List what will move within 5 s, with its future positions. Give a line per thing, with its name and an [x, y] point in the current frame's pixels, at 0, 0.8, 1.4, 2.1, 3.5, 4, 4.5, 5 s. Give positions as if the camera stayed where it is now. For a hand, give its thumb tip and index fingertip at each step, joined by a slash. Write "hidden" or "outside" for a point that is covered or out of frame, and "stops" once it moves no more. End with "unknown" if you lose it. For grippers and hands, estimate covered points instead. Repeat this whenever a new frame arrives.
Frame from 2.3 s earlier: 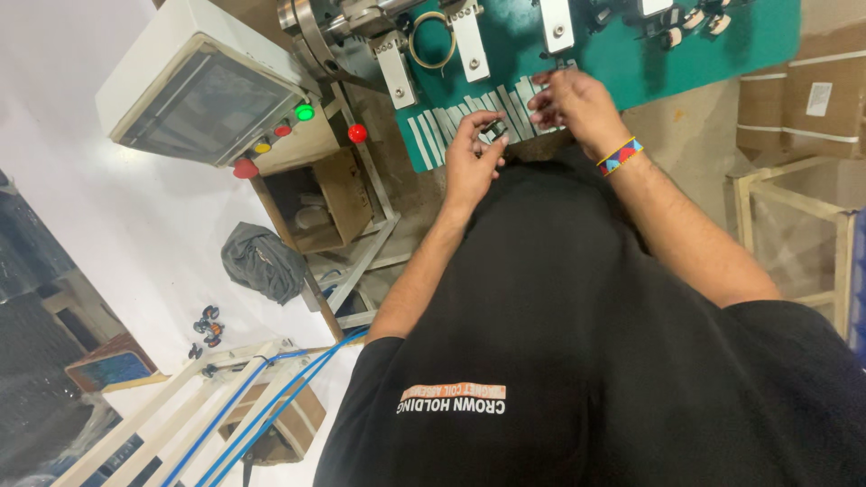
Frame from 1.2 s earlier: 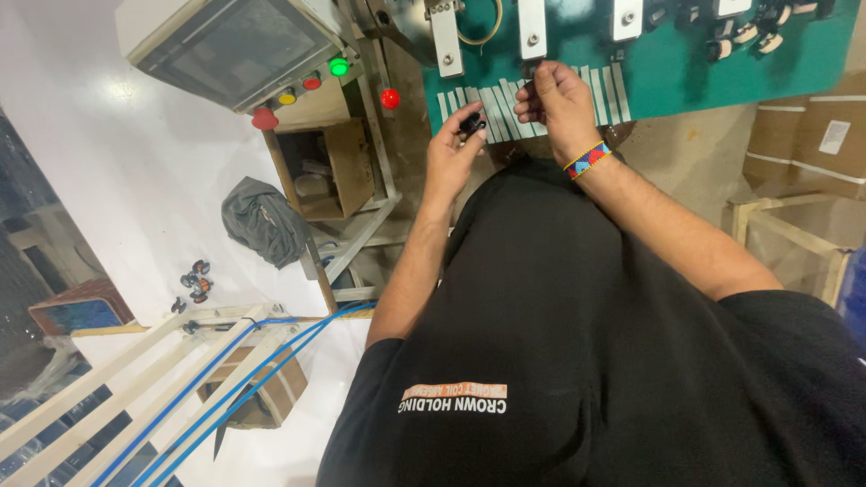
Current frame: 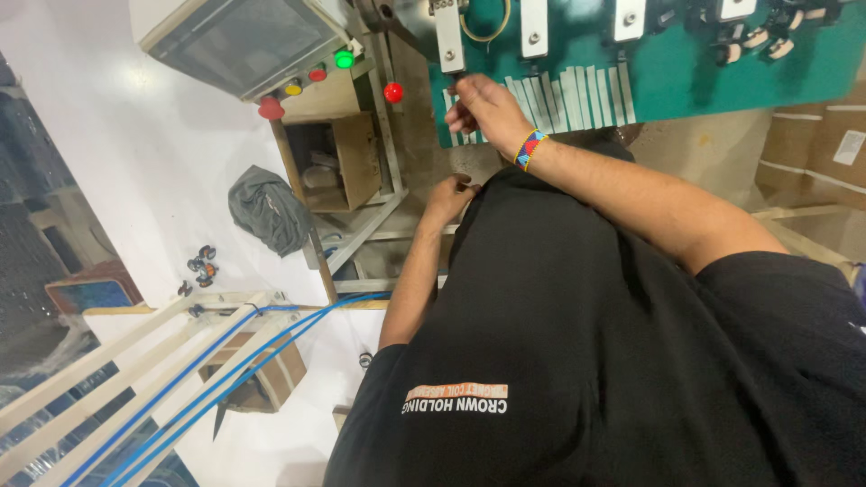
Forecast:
bunch of taped coils: [758, 42] [786, 31] [737, 45] [730, 34] [714, 48] [715, 39] [723, 43] [537, 159]
left hand: [488, 179]/[474, 167] [495, 192]/[492, 197] [557, 220]/[549, 221] [571, 220]/[554, 222] [560, 226]/[548, 227] [556, 233]/[549, 237] [541, 249]/[534, 251] [520, 280]/[517, 285]
right hand: [460, 82]/[453, 88] [732, 23]/outside [701, 61]/[716, 27] [699, 71]/[715, 29] [695, 80]/[700, 52] [698, 62]/[704, 37] [709, 19]/[696, 15] [532, 179]/[521, 173]

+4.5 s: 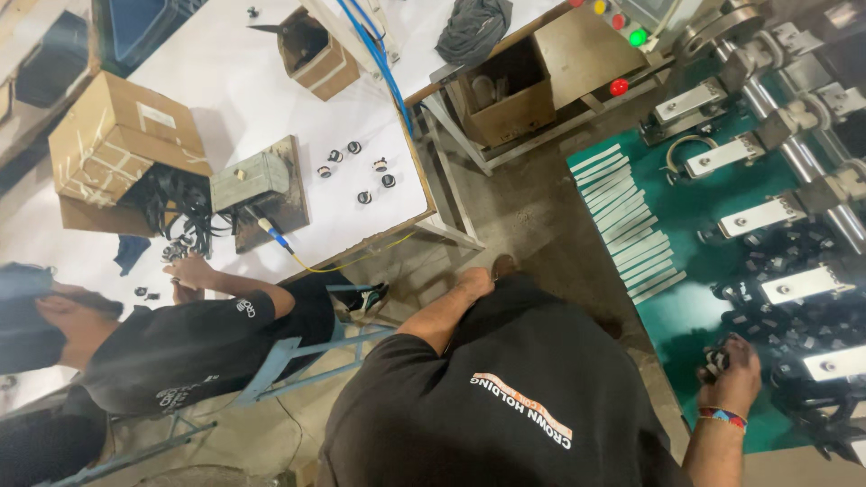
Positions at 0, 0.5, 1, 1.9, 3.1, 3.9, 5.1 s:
bunch of taped coils: [717, 361] [582, 249] [417, 187] [348, 163] [348, 163] hidden hidden
roll of masking tape: [691, 156] [691, 156] [691, 156] [691, 156] [673, 235] [602, 377] [600, 352]
strip of masking tape: hidden hidden hidden hidden hidden [645, 370] [675, 358]
left hand: [497, 281]/[491, 278] [461, 274]/[454, 276] [396, 300]/[398, 314] [426, 259]/[426, 261] [518, 242]/[519, 238] [666, 377]/[681, 367] [624, 366]/[630, 350]
right hand: [735, 339]/[734, 331] [562, 246]/[563, 238] [399, 201]/[397, 186] [564, 236]/[568, 230] [666, 238]/[671, 238] [636, 373]/[612, 368] [611, 347]/[616, 349]

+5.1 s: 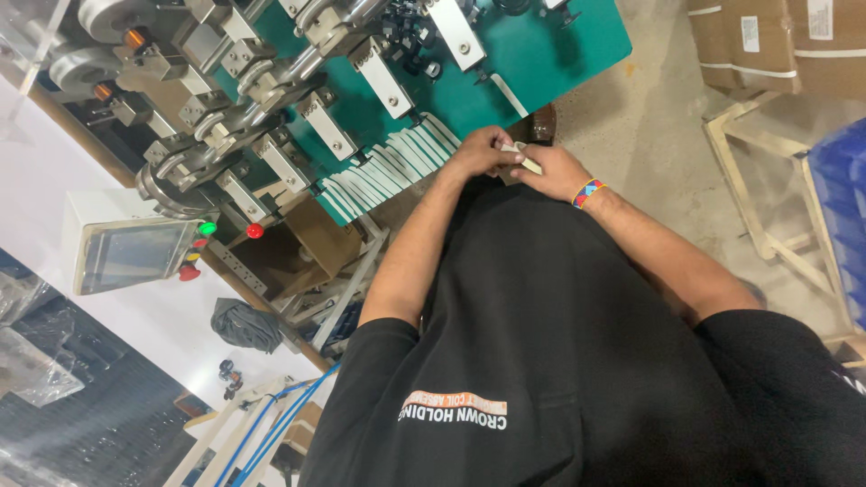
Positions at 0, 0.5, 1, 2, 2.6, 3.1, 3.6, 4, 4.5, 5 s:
roll of masking tape: [524, 161] [528, 149] [516, 159] [507, 169] [515, 155] [507, 173] [509, 162] [510, 165] [500, 173] [503, 160]
left hand: [530, 151]/[512, 141] [503, 75]/[489, 66] [520, 154]/[505, 142] [513, 164]/[498, 146] [483, 94]/[463, 75] [509, 173]/[493, 155] [464, 98]/[452, 94] [463, 109]/[440, 83] [486, 151]/[472, 149] [454, 99]/[444, 92]
right hand: [510, 169]/[514, 155] [508, 124]/[513, 146] [501, 167]/[502, 149] [493, 179]/[497, 165] [491, 132]/[497, 153] [495, 183]/[496, 172] [494, 140]/[489, 158] [485, 161]/[497, 165] [484, 179]/[491, 175] [479, 139]/[482, 158]

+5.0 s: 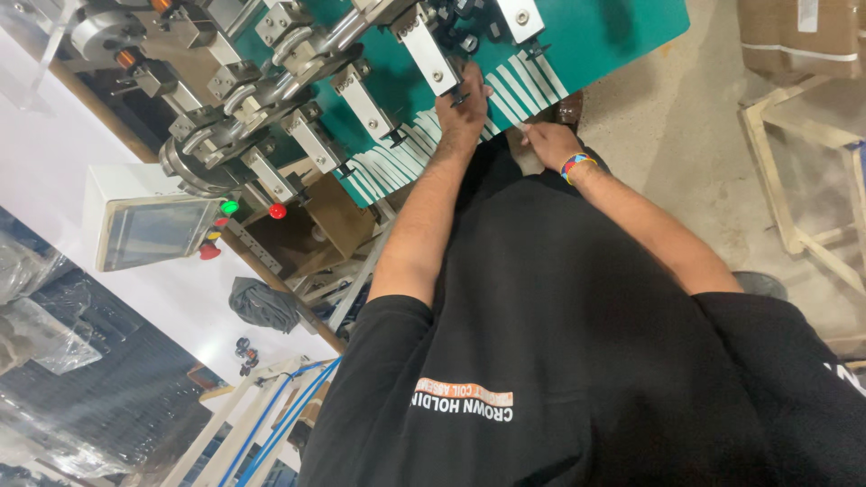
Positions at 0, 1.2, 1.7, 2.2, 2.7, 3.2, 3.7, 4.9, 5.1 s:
roll of masking tape: [533, 142] [521, 153] [516, 141] [511, 135] [561, 109] [438, 63] [325, 86] stops
strip of masking tape: [505, 111] [491, 93] stops
strip of masking tape: hidden [497, 116] [481, 97] stops
left hand: [490, 75]/[480, 67] [478, 76]/[474, 68] [486, 92]/[469, 77] [494, 162]/[484, 123] [471, 209]/[456, 204] [505, 249]/[512, 242] [490, 226]/[497, 213] [489, 190]/[489, 178] [479, 190]/[481, 177]
right hand: [512, 119]/[513, 140] [508, 129]/[504, 149] [497, 121]/[507, 147] [489, 127]/[497, 150] [527, 136]/[533, 122] [467, 121]/[428, 116] [578, 131]/[585, 114] [669, 146]/[673, 139] [671, 148]/[673, 138]

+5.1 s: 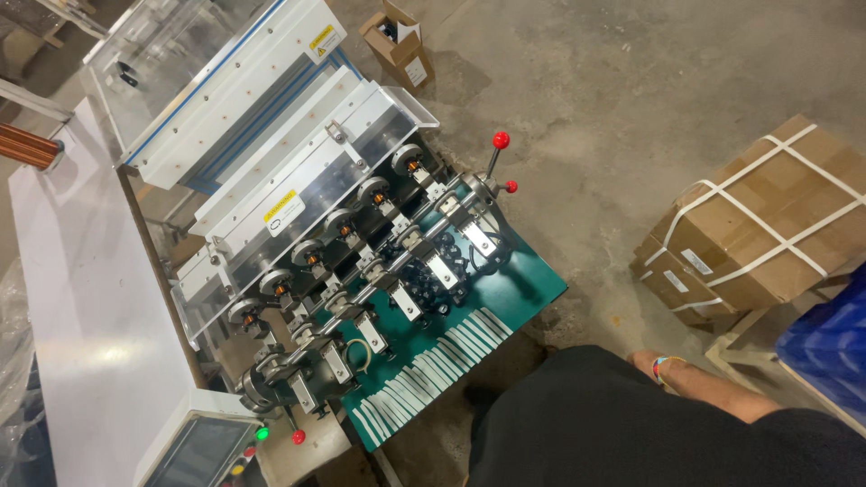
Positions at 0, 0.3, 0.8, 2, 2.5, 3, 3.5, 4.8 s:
left hand: [470, 425]/[474, 419] [460, 420]/[464, 412] [412, 442]/[419, 428] outside outside/[379, 486] [378, 448]/[380, 451] [270, 400]/[298, 397] [278, 407]/[308, 403]
right hand: [615, 374]/[616, 369] [595, 372]/[602, 372] [540, 385]/[549, 382] [503, 380]/[508, 369] [506, 380]/[514, 370] [545, 326]/[546, 329] [522, 188]/[527, 188] unknown

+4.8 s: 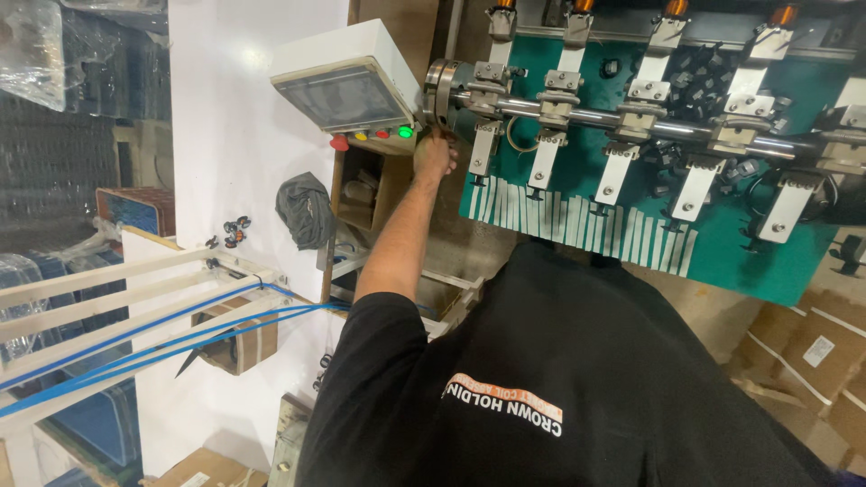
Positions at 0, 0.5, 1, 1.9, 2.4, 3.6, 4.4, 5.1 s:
black-handled scissors: hidden hidden hidden [792, 192] hidden [616, 266] [633, 261] [644, 273]
left hand: [437, 111]/[462, 132] [396, 103]/[442, 105] [395, 112]/[431, 121] [533, 245]/[523, 260] [530, 236]/[520, 250] [496, 238]/[496, 238] [491, 241]/[487, 244] [493, 247]/[490, 247]

